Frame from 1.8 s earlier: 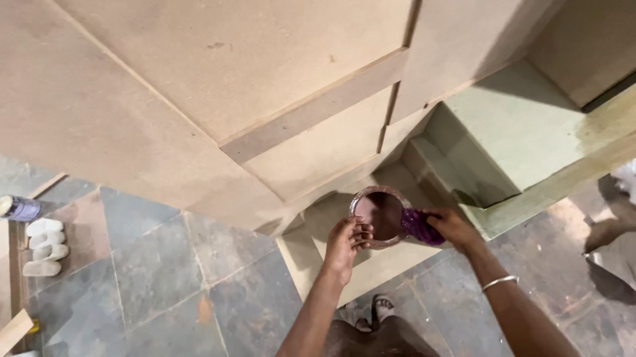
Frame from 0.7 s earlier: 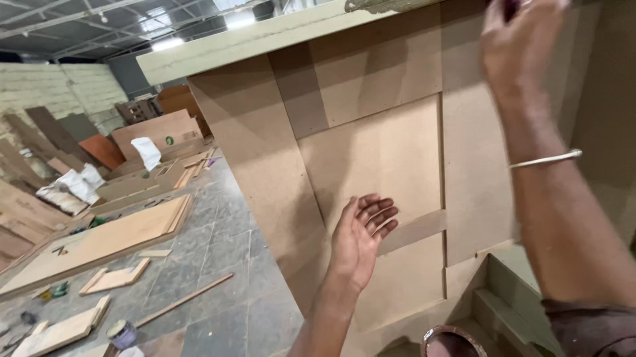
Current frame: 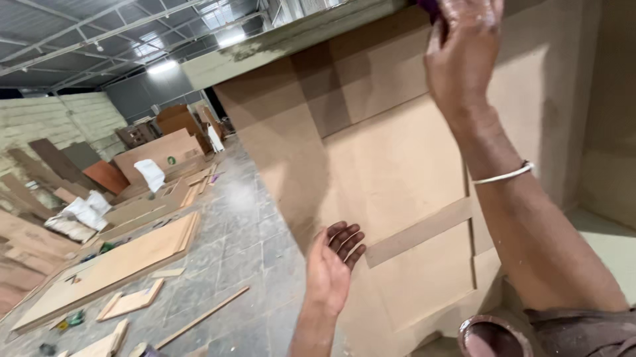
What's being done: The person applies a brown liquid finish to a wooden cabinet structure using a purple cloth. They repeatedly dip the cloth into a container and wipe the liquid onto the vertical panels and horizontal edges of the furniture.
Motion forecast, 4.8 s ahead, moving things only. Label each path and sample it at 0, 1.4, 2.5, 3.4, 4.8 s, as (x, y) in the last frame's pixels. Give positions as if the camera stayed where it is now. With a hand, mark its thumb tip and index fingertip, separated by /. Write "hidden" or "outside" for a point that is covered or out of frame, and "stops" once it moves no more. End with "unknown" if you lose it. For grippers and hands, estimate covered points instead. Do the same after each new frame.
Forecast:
purple cloth: (429, 7) (269, 127) (452, 37) outside outside
left hand: (323, 229)/(344, 227) (319, 250)/(337, 248) (301, 254)/(322, 254) (429, 209)/(449, 212) outside
right hand: (441, 22)/outside (291, 152)/(279, 126) (454, 30)/(494, 27) outside outside

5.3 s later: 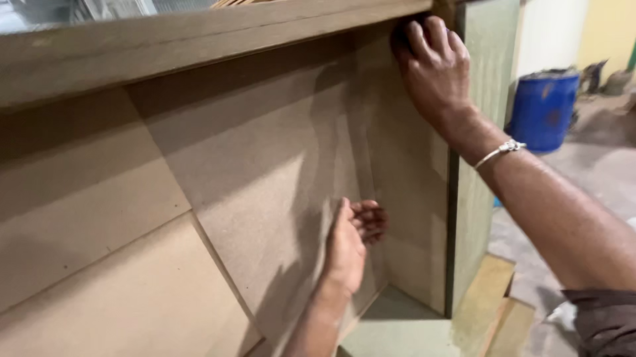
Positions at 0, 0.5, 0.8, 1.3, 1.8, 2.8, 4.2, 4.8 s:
purple cloth: (405, 36) (407, 19) (366, 38) (374, 38) (382, 97) (365, 184) (356, 285) (361, 292)
left hand: (344, 201)/(374, 205) (321, 207)/(348, 209) (334, 200)/(364, 203) (350, 199)/(378, 204) (354, 228)/(378, 236) (334, 300)/(352, 304) (322, 347)/(342, 348) (323, 356)/outside
right hand: (406, 59)/(401, 48) (412, 65)/(390, 40) (378, 77)/(364, 59) (383, 82)/(366, 53) (384, 120)/(371, 101) (367, 222)/(363, 206) (358, 297)/(352, 284) (361, 307)/(358, 294)

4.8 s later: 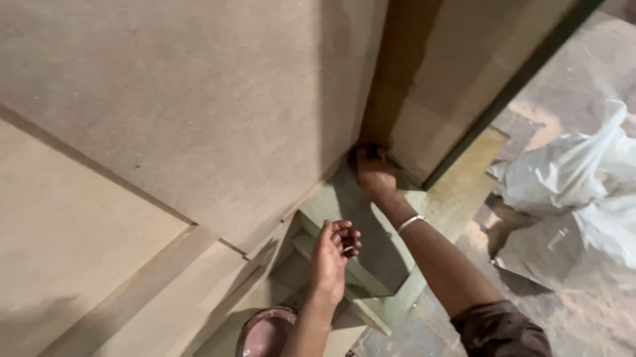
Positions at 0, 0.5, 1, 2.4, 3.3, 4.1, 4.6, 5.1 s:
purple cloth: (366, 154) (383, 174) (368, 158) (317, 191) (293, 200) (283, 195) (272, 209) (232, 319)
left hand: (327, 222)/(348, 226) (328, 225)/(348, 230) (320, 239)/(339, 243) (261, 263)/(283, 262) (243, 270)/(265, 270) (224, 284)/(247, 281) (226, 295)/(247, 290) (180, 346)/(204, 339)
right hand: (362, 169)/(361, 155) (384, 191)/(384, 180) (377, 179)/(376, 181) (328, 196)/(324, 184) (292, 211)/(298, 195) (282, 215)/(287, 189) (278, 213)/(275, 203) (240, 321)/(244, 315)

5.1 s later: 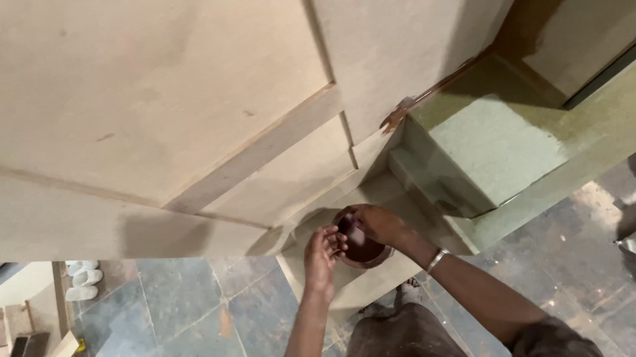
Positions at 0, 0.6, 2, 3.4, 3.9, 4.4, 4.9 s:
purple cloth: (350, 224) (396, 235) outside outside outside outside outside
left hand: (318, 229)/(336, 230) (310, 236)/(327, 240) (533, 123)/(558, 132) (588, 93)/(611, 111) (558, 91)/(582, 104) (576, 87)/(598, 102) (511, 114)/(530, 126)
right hand: (358, 226)/(360, 224) (391, 228)/(391, 223) outside outside (616, 97)/(607, 66) outside (588, 60)/(593, 10)

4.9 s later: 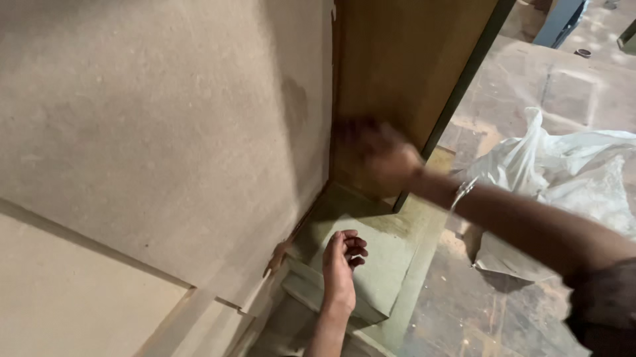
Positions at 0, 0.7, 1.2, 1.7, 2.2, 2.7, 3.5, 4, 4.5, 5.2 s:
purple cloth: (354, 133) (396, 185) (403, 127) (380, 168) hidden hidden outside outside outside hidden
left hand: (337, 235)/(355, 237) (320, 252)/(339, 250) (361, 236)/(379, 238) (357, 238)/(375, 240) (362, 222)/(378, 222) (356, 214)/(370, 214) outside outside outside outside
right hand: (365, 177)/(351, 148) (408, 205)/(389, 192) (405, 155)/(387, 133) (379, 187)/(364, 174) unknown

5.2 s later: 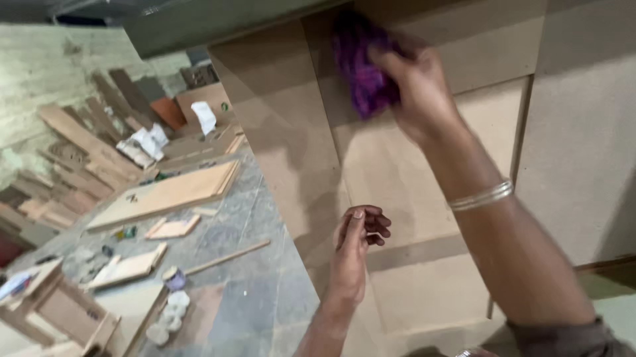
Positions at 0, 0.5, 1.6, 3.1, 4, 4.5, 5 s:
purple cloth: (364, 64) (345, 47) (294, 68) outside (507, 349) outside outside
left hand: (357, 213)/(377, 214) (326, 202)/(344, 206) (319, 205)/(335, 207) (461, 219)/(474, 224) (457, 302)/(467, 312) (487, 259)/(496, 263) (592, 90)/(607, 96)
right hand: (390, 61)/(389, 42) (338, 85)/(321, 57) (290, 88)/(268, 62) outside (510, 341)/(495, 325) (584, 353)/(565, 344) outside

